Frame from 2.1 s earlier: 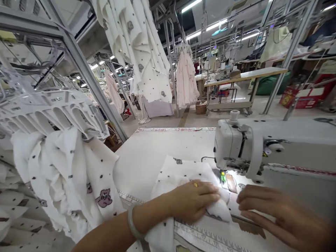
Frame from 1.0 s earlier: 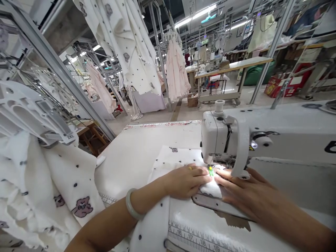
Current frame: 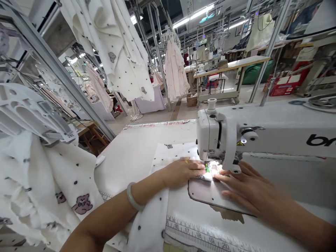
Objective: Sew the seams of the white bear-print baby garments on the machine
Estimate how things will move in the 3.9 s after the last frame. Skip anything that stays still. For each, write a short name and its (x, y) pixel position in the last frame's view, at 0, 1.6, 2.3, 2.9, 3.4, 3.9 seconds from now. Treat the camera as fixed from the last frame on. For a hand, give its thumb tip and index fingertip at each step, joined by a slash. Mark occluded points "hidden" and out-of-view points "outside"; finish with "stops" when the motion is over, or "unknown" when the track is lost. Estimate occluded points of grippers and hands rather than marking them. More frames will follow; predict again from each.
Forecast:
small white bear-print fabric piece: (163, 177) (160, 179) (165, 201) (172, 197) (174, 191) (174, 189)
left hand: (194, 172)/(206, 175) (187, 160)/(200, 162) (196, 215)/(190, 204) (206, 196)/(213, 187) (199, 186)/(205, 180) (200, 184)/(208, 181)

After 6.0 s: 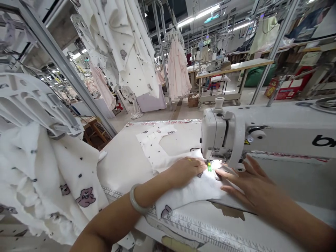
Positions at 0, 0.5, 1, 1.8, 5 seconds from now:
small white bear-print fabric piece: (176, 175) (175, 174) (161, 169) (187, 201) (194, 205)
large white bear-print garment: (78, 178) (78, 178) (78, 178) (78, 178) (134, 188)
left hand: (194, 171)/(206, 171) (194, 169)/(207, 168) (143, 156)/(141, 158) (210, 199)/(206, 174) (175, 217)/(177, 215)

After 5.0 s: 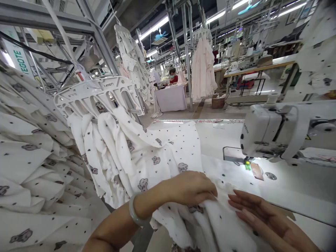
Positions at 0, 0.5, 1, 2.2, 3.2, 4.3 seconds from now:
large white bear-print garment: (168, 175) (187, 174) (191, 180) (187, 174) (186, 168) (185, 171)
left hand: (218, 200)/(218, 201) (210, 110)/(204, 116) (195, 116)/(196, 115) (244, 165)/(233, 162) (249, 176)/(240, 173) (242, 166)/(239, 168)
right hand: (244, 212)/(236, 194) (199, 211)/(190, 197) (249, 192)/(236, 175) (268, 195)/(251, 170) (271, 192)/(254, 188) (263, 187)/(247, 175)

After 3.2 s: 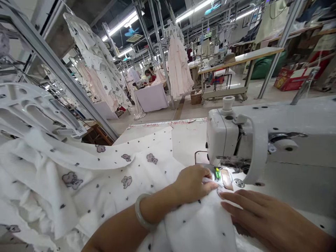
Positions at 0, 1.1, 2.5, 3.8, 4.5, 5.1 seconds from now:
large white bear-print garment: (152, 189) (152, 193) (155, 197) (156, 206) (153, 208) (154, 199)
left hand: (218, 186)/(210, 182) (211, 174)/(210, 175) (216, 188)/(221, 183) (217, 213)/(219, 209) (198, 198)/(207, 198) (209, 194)/(217, 195)
right hand: (237, 213)/(221, 207) (230, 204)/(215, 189) (237, 198)/(225, 189) (249, 234)/(229, 230) (246, 237)/(232, 236) (230, 219)/(212, 196)

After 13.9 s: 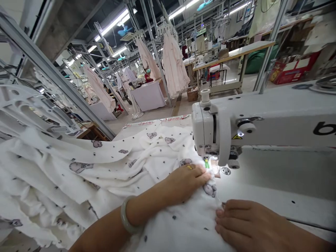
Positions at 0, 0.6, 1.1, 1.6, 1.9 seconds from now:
left hand: (197, 181)/(211, 179) (191, 167)/(196, 167) (196, 178)/(205, 175) (191, 168)/(203, 168) (191, 165)/(198, 172)
right hand: (229, 231)/(214, 237) (226, 203)/(209, 202) (223, 198)/(212, 205) (214, 185)/(215, 196) (217, 182)/(209, 184)

